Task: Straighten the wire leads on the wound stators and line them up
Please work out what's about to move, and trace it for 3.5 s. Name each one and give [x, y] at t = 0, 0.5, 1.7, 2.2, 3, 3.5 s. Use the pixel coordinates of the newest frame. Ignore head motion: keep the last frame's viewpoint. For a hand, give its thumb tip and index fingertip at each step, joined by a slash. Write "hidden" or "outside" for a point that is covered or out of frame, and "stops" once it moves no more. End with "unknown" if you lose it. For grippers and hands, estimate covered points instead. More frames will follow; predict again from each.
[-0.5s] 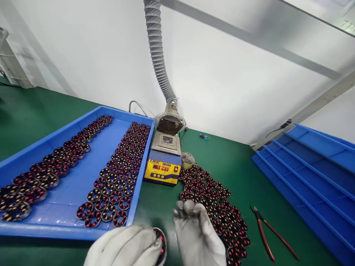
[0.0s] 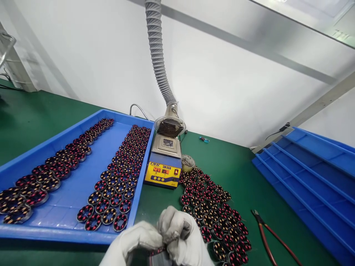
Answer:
wound stator with metal rim: [158, 253] [157, 240] [155, 236] [157, 233] [153, 242] [153, 233]
right hand: [162, 248]/[168, 247] [164, 234]/[161, 214] [163, 229]/[157, 214] [160, 232]/[156, 215] [157, 227]/[147, 217] [159, 231]/[156, 215]

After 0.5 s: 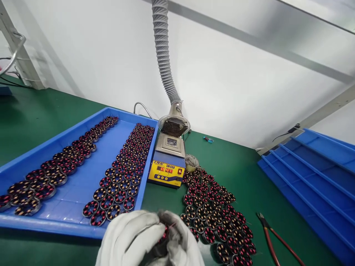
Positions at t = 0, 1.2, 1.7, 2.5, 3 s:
wound stator with metal rim: [161, 239] [160, 235] [161, 233] [159, 242] [158, 233]
left hand: [159, 251]/[160, 228] [164, 250]/[167, 224] [146, 215]/[150, 204] [162, 226]/[166, 236] [144, 219]/[153, 224]
right hand: [169, 234]/[166, 214] [168, 228]/[161, 213] [165, 231]/[160, 214] [161, 227]/[152, 216] [164, 231]/[160, 214]

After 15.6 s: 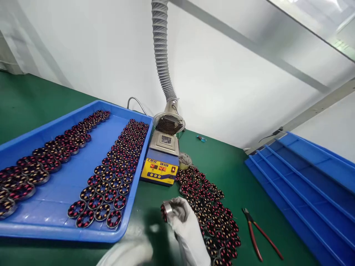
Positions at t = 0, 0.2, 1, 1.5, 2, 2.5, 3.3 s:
wound stator with metal rim: [167, 212] [163, 228] [163, 254] [163, 234] [161, 239] [160, 240] [161, 237]
right hand: [164, 209]/[166, 201] [170, 227]/[167, 206] [167, 238]/[167, 244] [161, 236]/[157, 214] [168, 237]/[154, 220] [167, 241]/[156, 222] [170, 236]/[153, 223]

